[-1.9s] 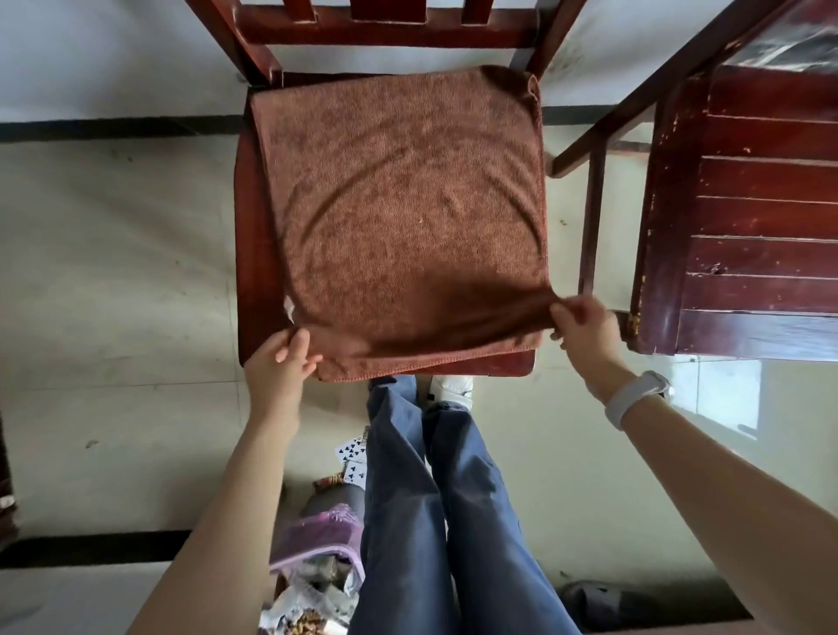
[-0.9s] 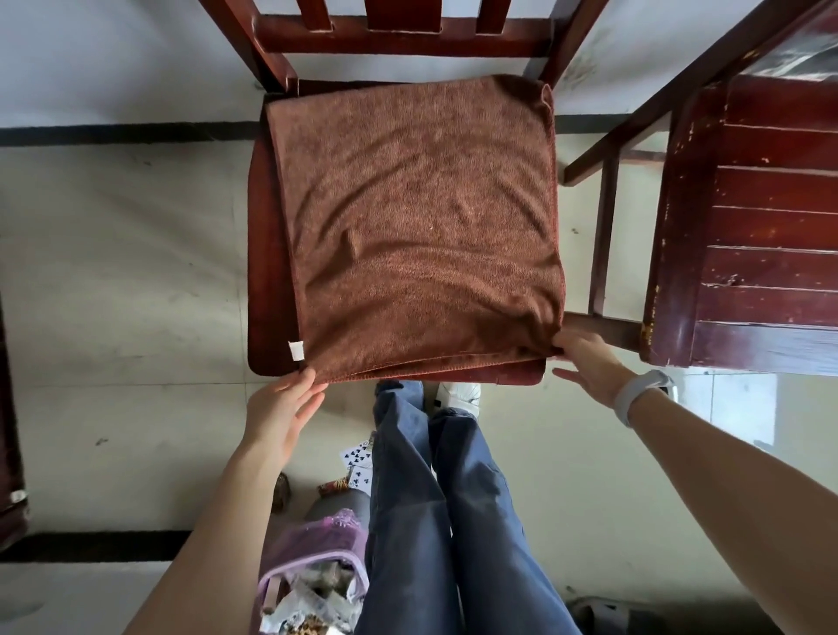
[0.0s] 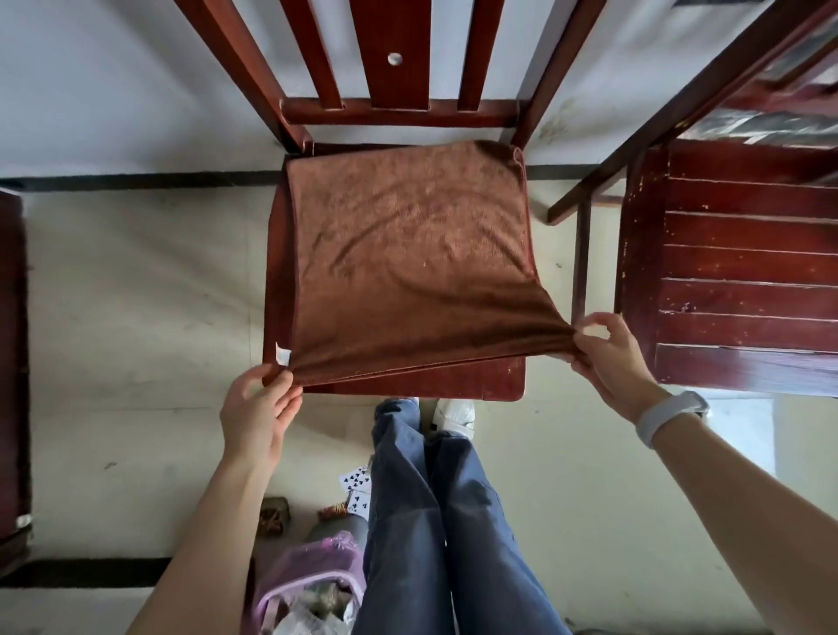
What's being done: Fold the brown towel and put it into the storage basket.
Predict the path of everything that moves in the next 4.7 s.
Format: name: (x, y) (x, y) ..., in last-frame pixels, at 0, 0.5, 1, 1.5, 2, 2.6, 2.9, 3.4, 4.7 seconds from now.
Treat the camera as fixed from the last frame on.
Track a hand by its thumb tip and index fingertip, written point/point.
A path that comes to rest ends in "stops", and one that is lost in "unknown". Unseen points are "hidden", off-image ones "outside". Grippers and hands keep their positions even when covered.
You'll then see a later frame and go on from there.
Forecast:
brown towel: (416, 262) (424, 256) (444, 413) (437, 496) (379, 334) (387, 253) (390, 281) (398, 302) (402, 305)
left hand: (289, 376)/(280, 366) (186, 310)/(179, 269) (117, 397)/(119, 370) (115, 474)/(146, 462) (142, 244)/(172, 227) (221, 148)/(233, 140) (245, 274)/(245, 278) (270, 369)/(276, 364) (356, 303)/(329, 260)
right hand: (576, 337)/(576, 327) (694, 258)/(688, 222) (812, 335)/(800, 305) (722, 456)/(727, 472) (605, 258)/(596, 246) (557, 167)/(545, 157) (532, 297)/(534, 287) (526, 365)/(522, 360) (495, 293)/(512, 256)

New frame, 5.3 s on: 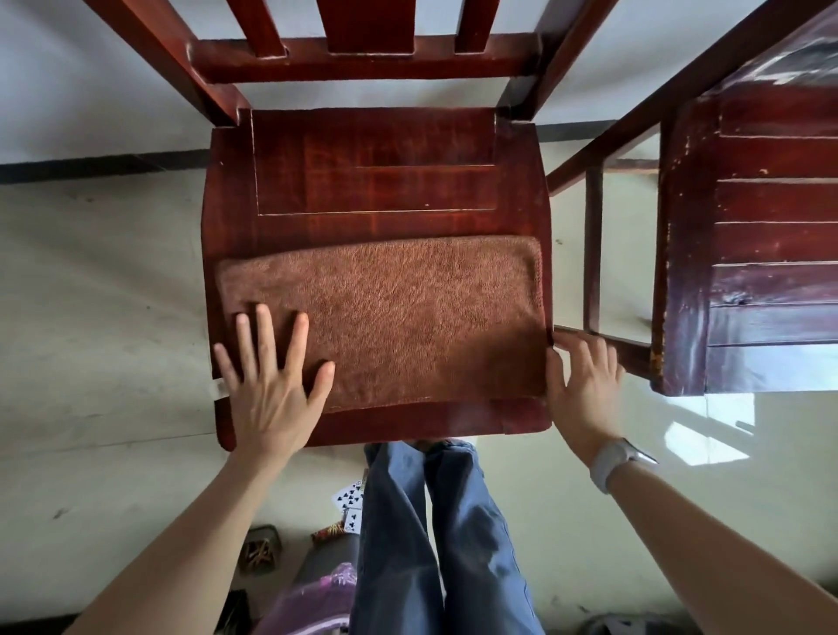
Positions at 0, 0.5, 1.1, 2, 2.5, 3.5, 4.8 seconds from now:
brown towel: (390, 325) (385, 324) (292, 324) (276, 346) (307, 327) (329, 327) (677, 454)
left hand: (328, 363)/(297, 316) (331, 358)/(299, 321) (242, 401)/(267, 387) (224, 408)/(215, 398) (298, 365)/(262, 319) (279, 278)/(264, 261) (588, 368)/(540, 310)
right hand: (550, 348)/(556, 338) (531, 331)/(533, 332) (280, 347)/(274, 310) (257, 268)/(255, 237) (330, 347)/(314, 304) (390, 316)/(406, 309) (797, 463)/(801, 400)

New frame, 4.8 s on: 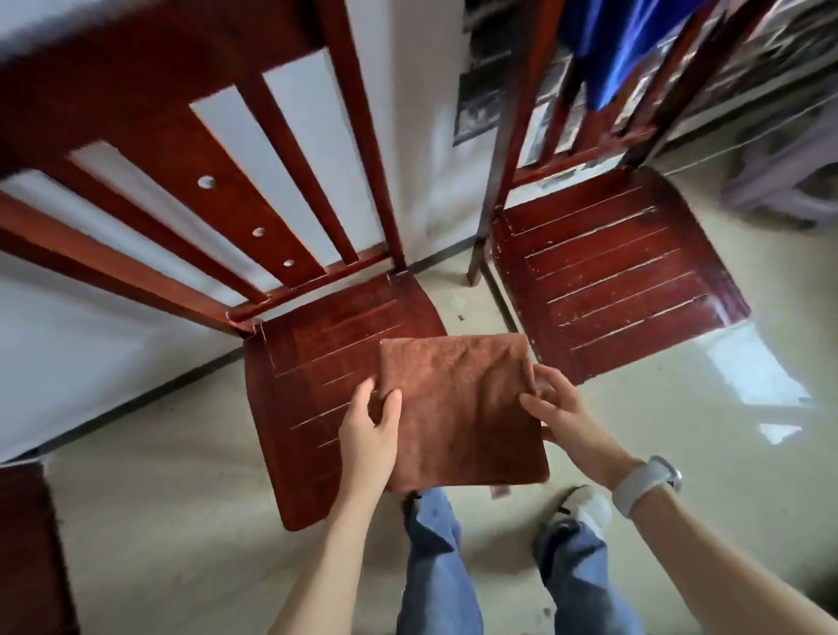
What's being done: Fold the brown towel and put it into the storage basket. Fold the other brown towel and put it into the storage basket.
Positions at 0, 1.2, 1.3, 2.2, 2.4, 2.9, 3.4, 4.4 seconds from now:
brown towel: (461, 411) outside outside outside outside outside outside outside
left hand: (396, 388)/(381, 373) outside outside outside outside outside outside outside
right hand: (518, 395)/(516, 367) outside outside outside outside outside outside outside

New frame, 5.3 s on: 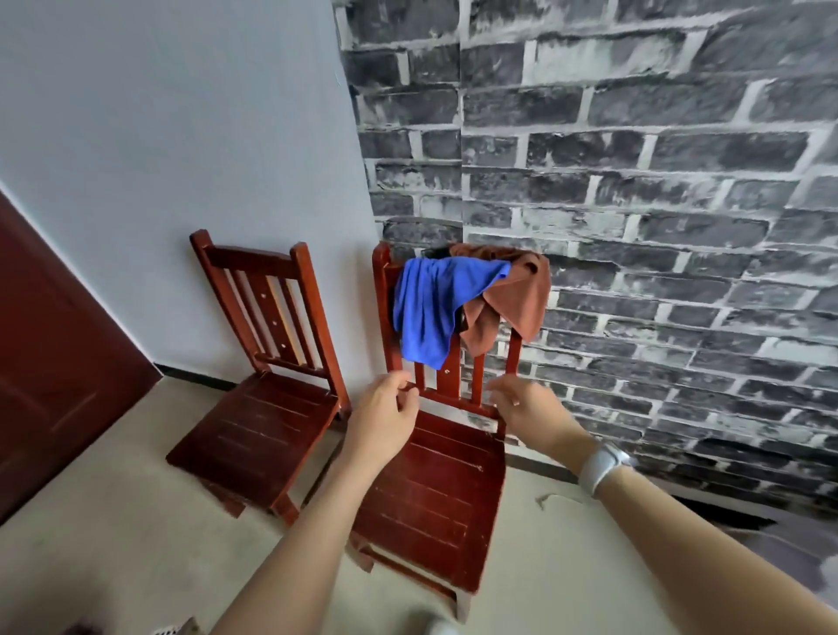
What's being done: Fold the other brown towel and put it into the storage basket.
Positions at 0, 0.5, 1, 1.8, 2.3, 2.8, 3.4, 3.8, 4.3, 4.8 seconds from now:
brown towel: (511, 291) (503, 283) (535, 272) (504, 322) (554, 296) (612, 301) (522, 337) (554, 319) (633, 323) (530, 363)
left hand: (412, 387)/(410, 372) (473, 281)/(469, 255) (467, 279)/(467, 258) (470, 280)/(475, 255) (472, 284)/(468, 261) (479, 287)/(481, 267) (475, 290)/(480, 268) (474, 285)/(476, 264) (486, 280)/(489, 265) (504, 290)/(509, 287)
right hand: (496, 392)/(483, 388) (510, 260)/(526, 243) (587, 244)/(590, 238) (536, 287)/(551, 275) (603, 264)/(606, 268) (797, 292)/(808, 297) (542, 283)/(561, 282) (589, 283)/(589, 288) (667, 276)/(664, 274) (612, 334)/(604, 338)

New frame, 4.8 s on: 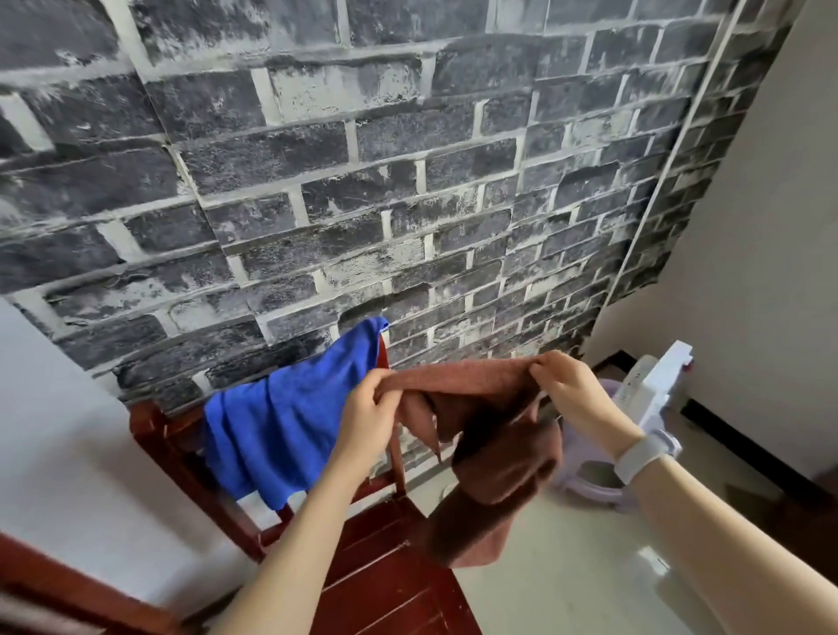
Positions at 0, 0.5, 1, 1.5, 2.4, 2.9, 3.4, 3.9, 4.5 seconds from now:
brown towel: (484, 445) (452, 400) (414, 441) (387, 512) (380, 533) (433, 500) (418, 619) outside outside
left hand: (400, 381)/(410, 378) (392, 399)/(403, 415) (395, 387)/(403, 389) (318, 428)/(332, 426) (324, 514)/(321, 512) (303, 547)/(299, 539) outside outside outside
right hand: (528, 368)/(527, 376) (470, 294)/(466, 309) (448, 397)/(438, 397) (420, 420)/(417, 421) (481, 361)/(444, 334) (520, 436)/(494, 411) (532, 532)/(513, 522) (540, 624)/(516, 592) outside

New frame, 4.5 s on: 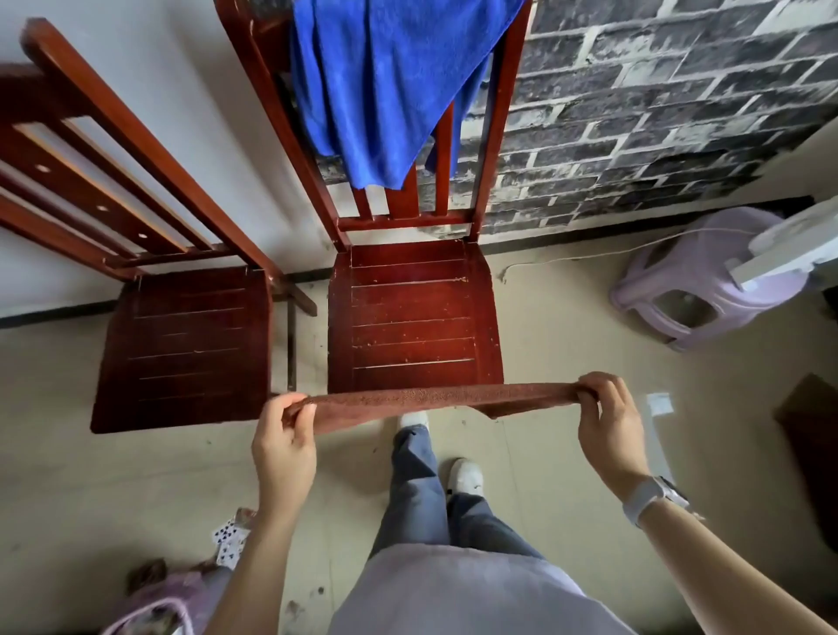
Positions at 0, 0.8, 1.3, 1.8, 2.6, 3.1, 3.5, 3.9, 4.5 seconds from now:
brown towel: (443, 399) (409, 318) (413, 316) (415, 312) (415, 313) (415, 312) (415, 310) (411, 305) (408, 247)
left hand: (308, 406)/(305, 395) (328, 260)/(326, 257) (337, 326)/(333, 322) (345, 379)/(337, 385) (343, 390)/(341, 395) (349, 389)/(347, 391) (341, 382)/(335, 380) (325, 360)/(329, 354) (283, 227)/(284, 220)
right hand: (588, 393)/(578, 386) (489, 247)/(490, 248) (493, 318)/(493, 314) (483, 388)/(486, 390) (495, 386)/(495, 386) (496, 382)/(493, 384) (503, 376)/(502, 367) (507, 364)/(499, 350) (527, 201)/(517, 186)

